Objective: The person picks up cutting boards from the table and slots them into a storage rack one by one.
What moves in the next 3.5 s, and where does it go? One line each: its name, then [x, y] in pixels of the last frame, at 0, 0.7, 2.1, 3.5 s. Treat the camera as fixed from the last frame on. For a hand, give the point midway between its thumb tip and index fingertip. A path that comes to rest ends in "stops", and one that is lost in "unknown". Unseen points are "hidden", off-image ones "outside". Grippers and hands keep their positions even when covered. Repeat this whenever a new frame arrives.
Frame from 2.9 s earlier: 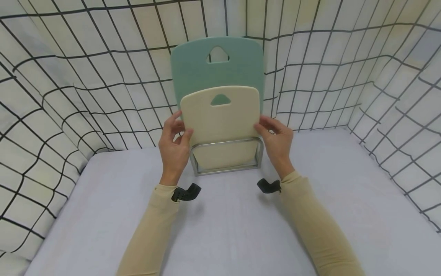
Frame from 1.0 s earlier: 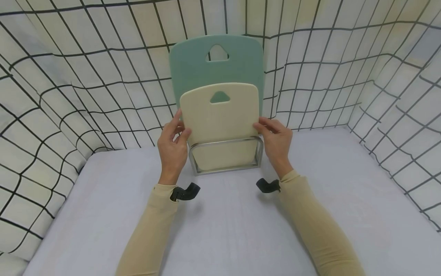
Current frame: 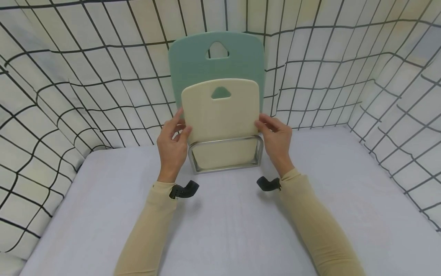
left hand: [179, 118] [179, 119] [179, 120] [165, 123]

